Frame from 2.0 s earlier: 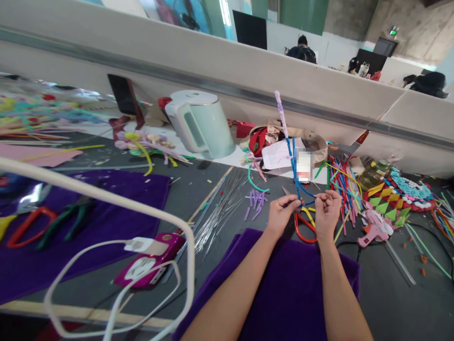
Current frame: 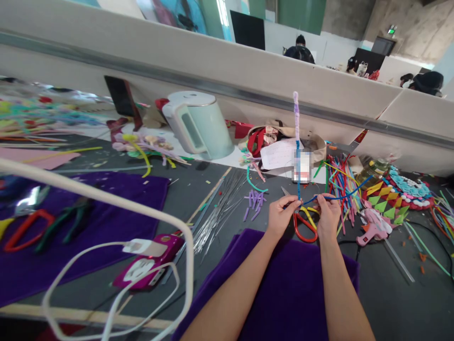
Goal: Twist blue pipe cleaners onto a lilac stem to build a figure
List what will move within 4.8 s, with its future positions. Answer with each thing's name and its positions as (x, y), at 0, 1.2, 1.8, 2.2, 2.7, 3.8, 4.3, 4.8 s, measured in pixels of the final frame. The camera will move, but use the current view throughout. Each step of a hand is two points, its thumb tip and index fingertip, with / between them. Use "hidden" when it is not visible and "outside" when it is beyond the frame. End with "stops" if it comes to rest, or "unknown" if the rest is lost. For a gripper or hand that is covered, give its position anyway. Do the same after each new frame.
blue pipe cleaner figure with lilac tip: (299, 192) (298, 202) (294, 199) (293, 204) (293, 205) (292, 199) (301, 196) (287, 192)
left hand: (301, 202)/(301, 201) (285, 195)/(286, 184) (296, 203)/(293, 198) (275, 189)/(276, 181) (271, 187)/(275, 182) (277, 189)/(274, 184) (291, 197)/(291, 188) (302, 205)/(306, 192)
right hand: (320, 196)/(323, 196) (318, 201)/(317, 199) (312, 200)/(313, 198) (316, 201)/(316, 198) (317, 199)/(315, 198) (319, 194)/(317, 192) (322, 194)/(320, 190) (309, 199)/(308, 195)

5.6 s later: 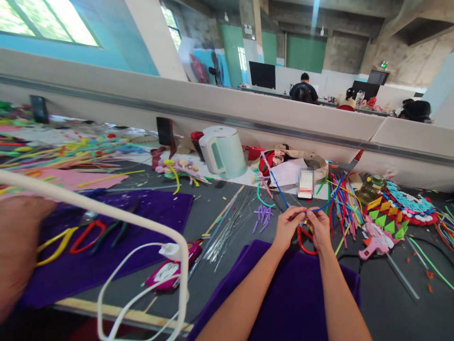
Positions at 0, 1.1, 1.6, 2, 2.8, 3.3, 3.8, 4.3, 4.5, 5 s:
blue pipe cleaner figure with lilac tip: (290, 207) (292, 209) (297, 210) (299, 211) (291, 205) (277, 207) (275, 206) (280, 204) (286, 205) (292, 205)
left hand: (305, 215)/(307, 210) (308, 218)/(310, 213) (312, 225)/(318, 222) (310, 230)/(320, 227) (304, 224)/(308, 225) (293, 211)/(291, 209) (290, 208)/(292, 206) (292, 209)/(294, 207) (298, 213)/(299, 208) (301, 213)/(301, 214)
right hand: (309, 212)/(308, 213) (315, 211)/(315, 212) (325, 210)/(325, 205) (319, 212)/(320, 201) (305, 216)/(301, 208) (291, 227)/(284, 221) (290, 230)/(283, 227) (327, 208)/(322, 210) (330, 208)/(327, 210) (331, 209)/(328, 211)

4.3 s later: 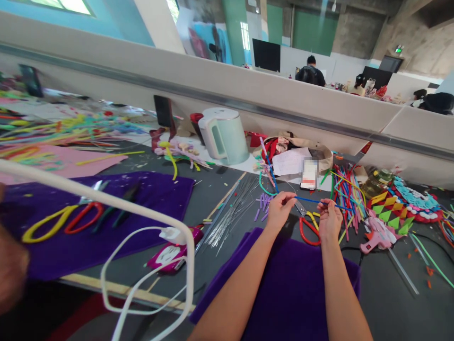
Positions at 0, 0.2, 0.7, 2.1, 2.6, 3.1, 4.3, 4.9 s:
blue pipe cleaner figure with lilac tip: (283, 193) (289, 195) (295, 195) (304, 199) (301, 195) (292, 195) (284, 193) (302, 200)
left hand: (295, 200)/(297, 198) (302, 204)/(303, 199) (305, 205)/(304, 205) (312, 219)/(314, 221) (310, 216)/(314, 214) (303, 210)/(304, 214) (293, 198)/(293, 200) (305, 206)/(305, 207)
right hand: (331, 201)/(326, 202) (334, 201)/(330, 202) (335, 202)/(331, 204) (321, 206)/(322, 194) (314, 207)/(309, 197) (308, 213)/(303, 204) (335, 203)/(330, 204) (335, 202)/(333, 203)

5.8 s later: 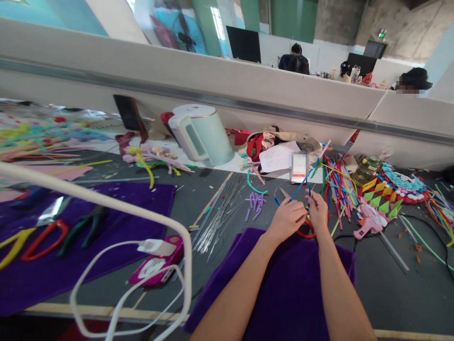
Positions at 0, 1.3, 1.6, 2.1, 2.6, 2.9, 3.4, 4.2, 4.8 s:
blue pipe cleaner figure with lilac tip: (294, 196) (267, 191) (271, 190) (282, 192) stops
left hand: (307, 215)/(306, 219) (283, 195)/(284, 195) (286, 195)/(287, 199) (301, 206)/(302, 207) (296, 202)/(297, 205) (295, 200)/(296, 203) (297, 201)/(296, 205) (299, 202)/(299, 203) (298, 202)/(299, 194)
right hand: (310, 198)/(307, 191) (321, 195)/(316, 198) (321, 195)/(319, 197) (325, 194)/(323, 194) (312, 194)/(306, 196) (309, 194)/(305, 199) (308, 194)/(306, 200) (313, 194)/(309, 197) (312, 193)/(310, 199)

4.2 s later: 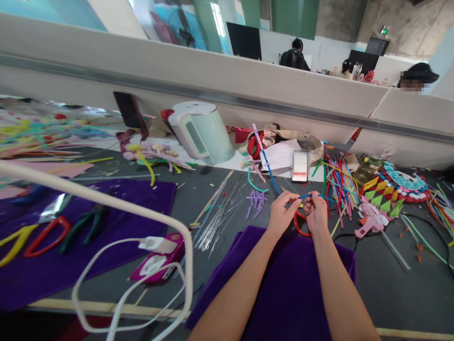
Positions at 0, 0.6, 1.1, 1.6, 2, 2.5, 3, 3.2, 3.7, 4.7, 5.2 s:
blue pipe cleaner figure with lilac tip: (280, 193) (282, 192) (286, 192) (294, 195) (294, 196) (295, 196) (283, 194) (276, 194) (268, 192) (272, 194) (279, 192)
left hand: (300, 200)/(300, 202) (299, 200)/(300, 192) (303, 204)/(305, 197) (310, 213)/(315, 212) (309, 214)/(314, 213) (306, 216)/(311, 216) (297, 206)/(300, 206) (291, 202)/(293, 205) (284, 196)/(285, 194) (291, 198)/(293, 200) (298, 201)/(298, 204)
right hand: (314, 192)/(310, 196) (313, 192)/(311, 197) (314, 192)/(311, 197) (323, 193)/(325, 188) (317, 194)/(315, 189) (307, 198)/(308, 186) (299, 202)/(292, 198) (294, 204)/(289, 201) (302, 199)/(298, 199) (300, 197)/(298, 197) (306, 196)/(306, 197)

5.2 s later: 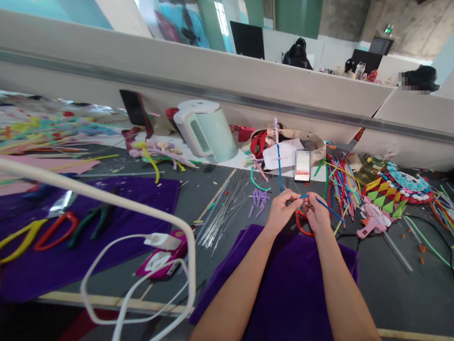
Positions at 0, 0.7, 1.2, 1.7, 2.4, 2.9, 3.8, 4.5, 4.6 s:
blue pipe cleaner figure with lilac tip: (282, 190) (289, 192) (288, 192) (287, 190) (288, 190) (291, 191) (294, 189) stops
left hand: (301, 200)/(301, 203) (308, 206)/(310, 207) (307, 204)/(309, 204) (306, 203)/(305, 208) (303, 203)/(304, 205) (305, 206)/(306, 207) (302, 208)/(303, 211) stops

